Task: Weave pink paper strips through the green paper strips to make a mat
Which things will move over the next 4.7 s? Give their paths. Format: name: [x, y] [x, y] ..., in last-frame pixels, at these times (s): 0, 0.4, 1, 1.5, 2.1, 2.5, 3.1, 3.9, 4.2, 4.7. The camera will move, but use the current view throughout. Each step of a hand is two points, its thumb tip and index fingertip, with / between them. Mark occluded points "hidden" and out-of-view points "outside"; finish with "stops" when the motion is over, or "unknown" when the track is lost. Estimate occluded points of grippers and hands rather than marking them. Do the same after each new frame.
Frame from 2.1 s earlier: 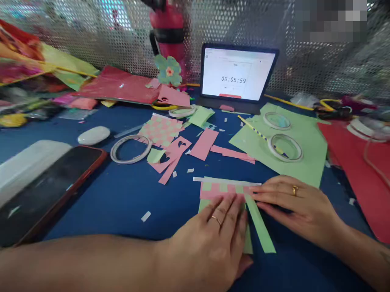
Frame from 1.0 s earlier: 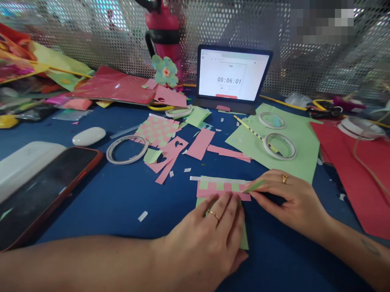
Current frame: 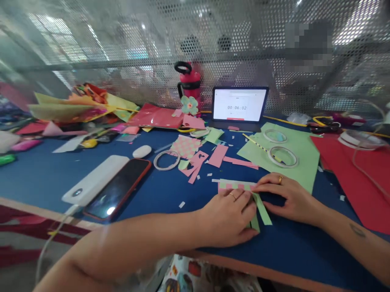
pink and green woven paper mat: [238, 199] [238, 200] [239, 201] [239, 201] [239, 201] [241, 203] [241, 208] stops
thin white tape roll: [166, 161] [166, 161] [166, 161] [166, 161] [166, 161] [166, 161] [188, 159] [219, 157] stops
left hand: [258, 233]/[254, 205] [257, 231]/[254, 202] [256, 232]/[255, 206] [255, 231]/[255, 204] [257, 231]/[253, 208] [262, 231]/[251, 208] [181, 158]/[177, 153] [227, 174]/[226, 172] stops
right hand: [264, 199]/[251, 190] [263, 194]/[252, 190] [265, 188]/[255, 191] [266, 188]/[256, 190] [266, 188]/[256, 191] [267, 188]/[257, 190] [246, 158]/[236, 157] [235, 173]/[234, 172] stops

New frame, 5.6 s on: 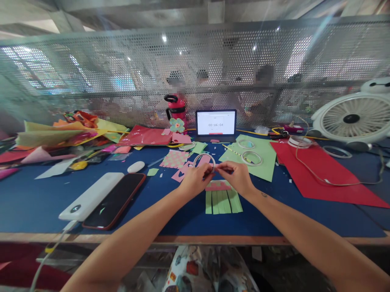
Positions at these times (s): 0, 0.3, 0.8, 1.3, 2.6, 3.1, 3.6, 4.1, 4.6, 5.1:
thin white tape roll: [205, 165] [204, 165] [204, 168] [204, 168] [205, 170] [205, 167] [204, 159] [180, 163] [181, 167] [181, 167]
left hand: [212, 174]/[211, 174] [212, 172]/[211, 167] [210, 173]/[212, 171] [208, 174]/[211, 173] [207, 175]/[212, 175] [210, 175]/[212, 177] [211, 174]/[215, 175] [191, 167]/[192, 158] [212, 169]/[212, 168] [212, 172]/[211, 174]
right hand: [217, 170]/[215, 169] [218, 171]/[217, 170] [217, 171]/[217, 171] [216, 175]/[215, 171] [218, 175]/[216, 179] [216, 175]/[214, 179] [219, 167]/[219, 172] [230, 158]/[218, 160] [222, 170]/[211, 173] [221, 172]/[211, 175]

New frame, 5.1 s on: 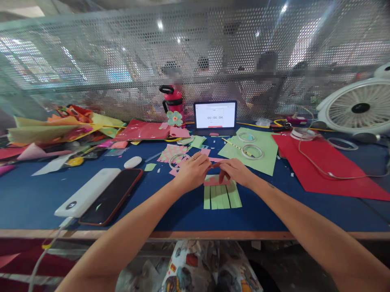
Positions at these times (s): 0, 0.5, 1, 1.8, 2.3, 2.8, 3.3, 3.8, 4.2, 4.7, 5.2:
left hand: [210, 166]/[209, 169] [219, 179]/[220, 180] [215, 184]/[221, 188] [220, 183]/[220, 184] [230, 183]/[229, 184] [231, 180]/[229, 181] stops
right hand: [220, 166]/[210, 170] [234, 177]/[225, 174] [244, 191]/[233, 183] [235, 177]/[235, 179] [235, 175]/[240, 179] [236, 177]/[240, 179] [236, 175]/[240, 179] [236, 175]/[240, 179] [236, 175]/[240, 180] [236, 179]/[236, 180] [240, 181]/[235, 180]

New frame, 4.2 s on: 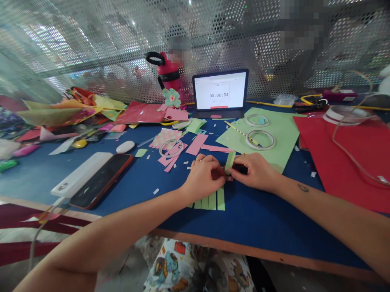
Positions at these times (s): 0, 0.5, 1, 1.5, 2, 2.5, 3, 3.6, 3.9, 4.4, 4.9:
left hand: [223, 177]/[222, 179] [225, 177]/[223, 179] [226, 177]/[224, 178] [226, 178]/[223, 178] [222, 178]/[220, 173] [224, 177]/[222, 172] [220, 180]/[215, 177] [215, 178]/[213, 179] [214, 183]/[221, 181] [226, 205]/[224, 181] [229, 207]/[224, 181]
right hand: [231, 170]/[236, 176] [231, 174]/[231, 176] [235, 178]/[228, 176] [235, 179]/[230, 178] [234, 179]/[229, 175] [231, 177]/[228, 174] [232, 177]/[225, 175] [232, 178]/[225, 175] [232, 176]/[224, 175] stops

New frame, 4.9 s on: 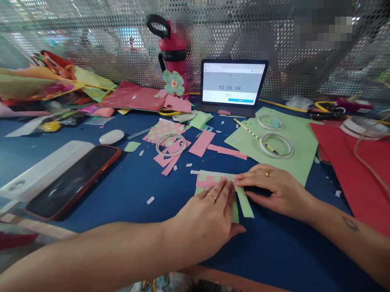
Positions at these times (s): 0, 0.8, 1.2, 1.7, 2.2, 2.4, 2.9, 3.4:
left hand: [243, 228]/[236, 192] [245, 229]/[235, 193] [244, 229]/[235, 193] [244, 227]/[236, 193] [243, 227]/[236, 193] [245, 246]/[237, 193] [221, 205]/[231, 191] [220, 204]/[232, 190]
right hand: [248, 191]/[235, 185] [248, 189]/[235, 187] [248, 189]/[236, 187] [248, 191]/[238, 189] [253, 196]/[239, 190] [256, 162]/[252, 165] [242, 111]/[240, 100] [240, 112]/[237, 101]

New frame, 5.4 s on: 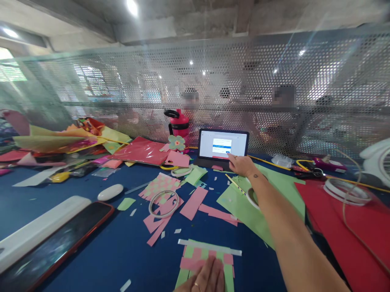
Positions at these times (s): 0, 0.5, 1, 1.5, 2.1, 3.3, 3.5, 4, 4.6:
pink and green woven paper mat: hidden hidden [207, 270] [207, 278] [210, 278] [207, 284] stops
right hand: [231, 162]/[228, 154] [231, 162]/[228, 153] [238, 141]/[235, 142] [245, 141]/[245, 146] [265, 238]/[259, 225] outside/[237, 272] [237, 269]/[247, 270] [230, 274]/[230, 267] [234, 280]/[230, 270]

